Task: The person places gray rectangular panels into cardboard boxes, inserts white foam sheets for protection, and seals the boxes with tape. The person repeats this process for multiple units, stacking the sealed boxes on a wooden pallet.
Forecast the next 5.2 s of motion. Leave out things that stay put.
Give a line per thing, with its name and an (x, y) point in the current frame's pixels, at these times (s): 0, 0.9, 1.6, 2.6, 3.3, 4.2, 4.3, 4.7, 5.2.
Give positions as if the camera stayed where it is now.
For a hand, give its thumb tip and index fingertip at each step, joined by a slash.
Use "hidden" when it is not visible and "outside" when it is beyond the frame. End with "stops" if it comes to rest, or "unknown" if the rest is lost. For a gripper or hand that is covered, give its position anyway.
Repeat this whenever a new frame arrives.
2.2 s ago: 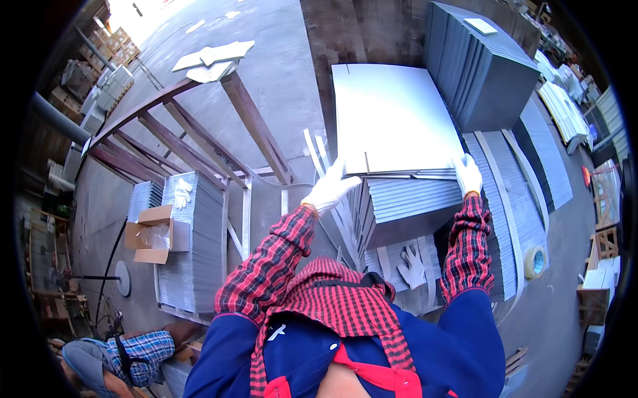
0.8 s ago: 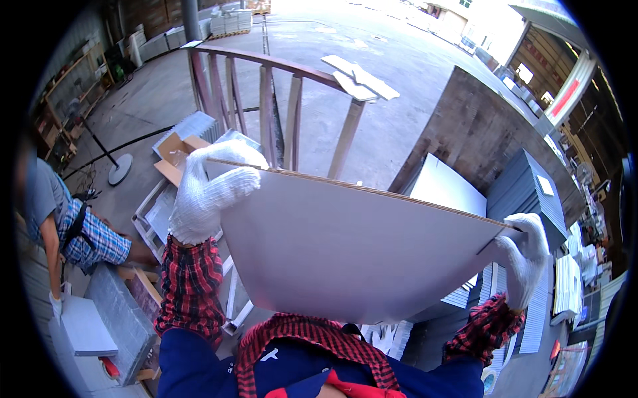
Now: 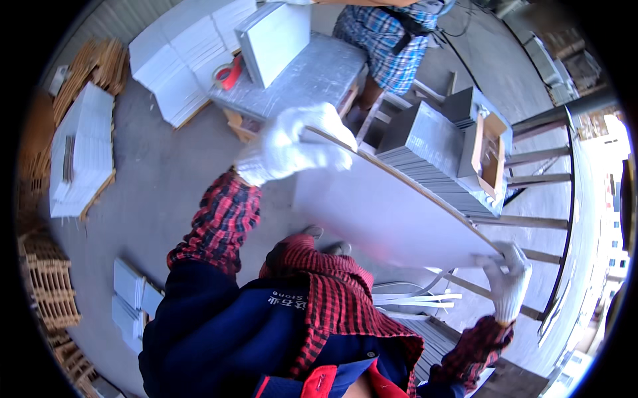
white cardboard box: (389, 211) (269, 64) (263, 60) (265, 59) (254, 71) (276, 74) (272, 71) (284, 60) (272, 69)
left hand: (345, 168)/(349, 151) (213, 35)/(229, 19) (239, 36)/(254, 27) (203, 65)/(215, 28) (202, 45)/(210, 37) (239, 68)/(237, 55) (237, 68)/(236, 54) (249, 87)/(237, 48) (245, 90)/(248, 84)
right hand: (484, 262)/(494, 251) (360, 49)/(375, 38) (335, 48)/(327, 30) (326, 44)/(326, 49) (318, 54)/(324, 56) (320, 85)/(336, 77) (321, 73)/(336, 61) (316, 54)/(333, 48) (294, 45)/(315, 32)

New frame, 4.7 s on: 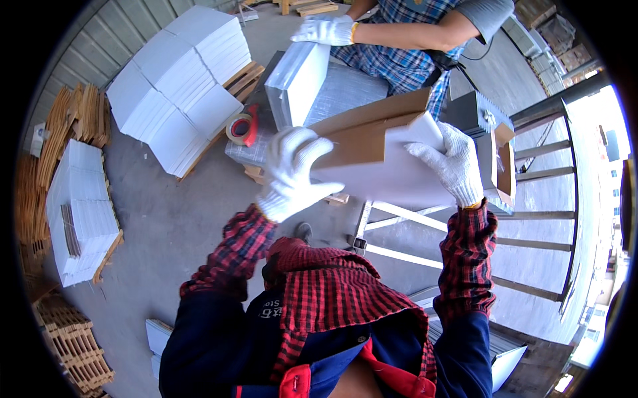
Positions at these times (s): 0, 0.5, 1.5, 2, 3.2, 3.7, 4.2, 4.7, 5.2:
white cardboard box: (377, 151) (337, 140) (362, 163) (400, 217) (419, 169) (378, 97) (380, 70) (373, 74) (318, 30)
red tape dispenser: (242, 126) (242, 126) (242, 126) (242, 126) (253, 138) (250, 132) (244, 133) stops
left hand: (331, 175)/(322, 136) (301, 157)/(300, 148) (335, 207)/(339, 194) (368, 251)/(373, 236) (265, 160)/(277, 154) (265, 151)/(272, 138) (298, 20)/(310, 32) outside outside
right hand: (412, 148)/(421, 135) (375, 124)/(387, 101) (373, 115)/(394, 96) (415, 270)/(408, 255) (325, 261)/(349, 253) (288, 167)/(321, 170) (270, 131)/(291, 126) (279, 113)/(294, 116) (273, 112)/(290, 120)

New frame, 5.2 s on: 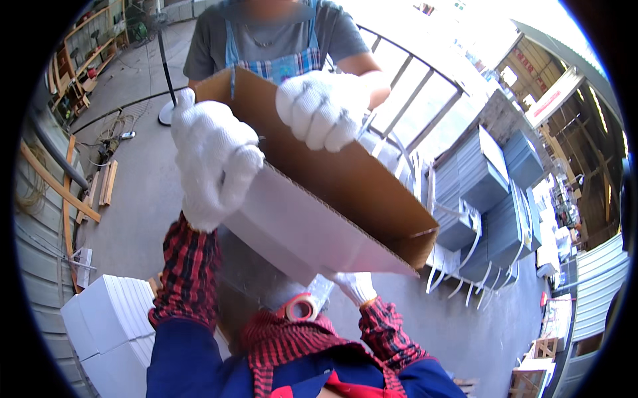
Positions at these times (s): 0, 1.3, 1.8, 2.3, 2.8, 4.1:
white cardboard box: (314, 194) (310, 217) (297, 227) (290, 235) (287, 227) (279, 229)
left hand: (263, 147)/(250, 146) (234, 127)/(230, 139) (244, 160)/(238, 160) (245, 185)/(242, 192) (242, 195)/(247, 192) (226, 206)/(212, 196)
right hand: (321, 271)/(326, 257) (332, 248)/(360, 227) (325, 250)/(341, 238) (320, 273)/(337, 237) (322, 245)/(330, 228) (316, 264)/(313, 243)

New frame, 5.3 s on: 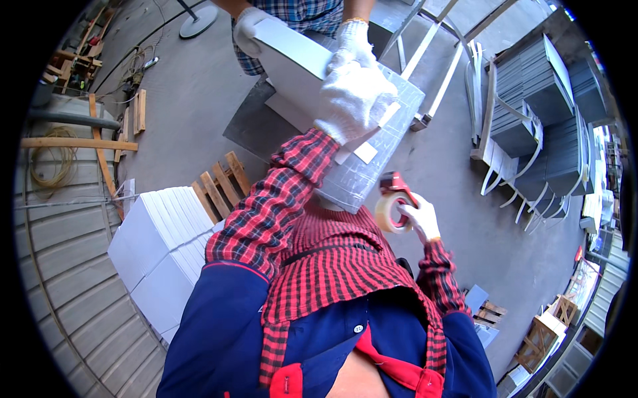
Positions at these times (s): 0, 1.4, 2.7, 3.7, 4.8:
white cardboard box: (309, 85) (288, 83) (308, 79) (328, 91) (343, 97)
red tape dispenser: (395, 204) (448, 195) (316, 71) (443, 195) (408, 136)
left hand: (391, 102)/(387, 90) (353, 83)/(368, 101) (266, 69)/(257, 45) (351, 138)/(376, 83) (386, 151)/(378, 113)
right hand: (402, 207)/(402, 195) (457, 223)/(470, 178) (346, 96)/(335, 59) (447, 220)/(443, 192) (413, 139)/(415, 123)

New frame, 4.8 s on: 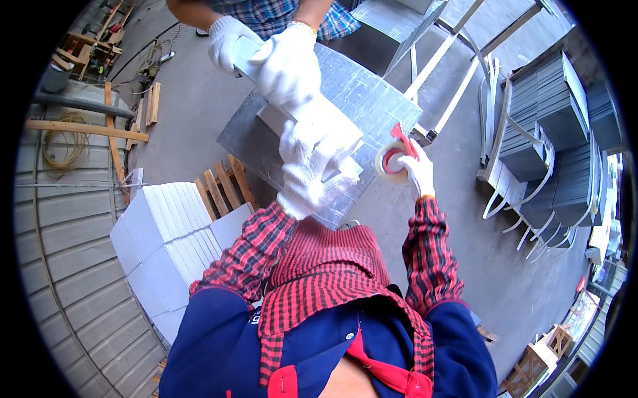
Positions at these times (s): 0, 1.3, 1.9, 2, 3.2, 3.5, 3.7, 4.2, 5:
white cardboard box: (309, 119) (272, 149) (310, 118) (311, 116) (293, 129) (303, 122) (307, 117) (283, 133) (277, 135)
red tape dispenser: (395, 156) (391, 109) stops
bundle of gray panels: hidden hidden (330, 92) (330, 93) (285, 115) hidden hidden hidden hidden
left hand: (354, 176)/(343, 137) (281, 163)/(223, 150) (291, 185)/(300, 179) (297, 179)/(307, 174) (287, 152)/(266, 128) (310, 116)/(256, 90) (298, 111)/(272, 76) (268, 142)/(254, 106) (259, 127)/(262, 122)
right hand: (401, 159)/(407, 142) (332, 155)/(316, 156) (359, 173)/(360, 155) (360, 173)/(362, 152) (335, 154)/(342, 135) (358, 180)/(354, 149) (350, 166)/(353, 145) (324, 193)/(335, 153) (328, 176)/(316, 143)

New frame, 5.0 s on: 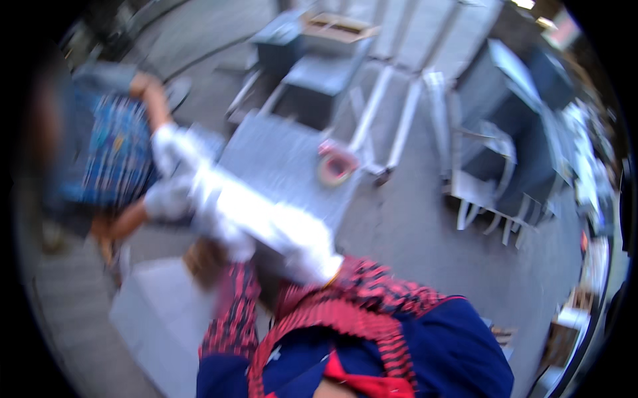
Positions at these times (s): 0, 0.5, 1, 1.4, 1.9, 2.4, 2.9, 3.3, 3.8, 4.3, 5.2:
white cardboard box: (239, 214) (251, 208) (245, 220) (242, 215) (241, 212) (241, 200) (221, 210) (210, 215) (210, 215) (210, 215) (237, 210)
red tape dispenser: (337, 164) (337, 164) (337, 164) (334, 167) (339, 169) (373, 196) (338, 252) (288, 257) (266, 249) (231, 224) (236, 224)
left hand: (224, 209)/(226, 204) (250, 232)/(259, 192) (249, 234)/(260, 211) (264, 236)/(276, 219) (274, 235)/(280, 218) (279, 237)/(284, 207) (250, 224)/(271, 206) (245, 243)/(260, 220) (224, 232)/(237, 209) (179, 152)/(185, 150) (228, 194)/(245, 164)
right hand: (284, 243)/(266, 220) (282, 242)/(270, 215) (282, 293)/(279, 286) (333, 176)/(345, 163) (345, 169)/(351, 160) (382, 199)/(379, 185) (355, 267)/(364, 225) (307, 271)/(300, 248) (289, 266)/(271, 237) (250, 234)/(231, 205) (265, 241)/(237, 213)

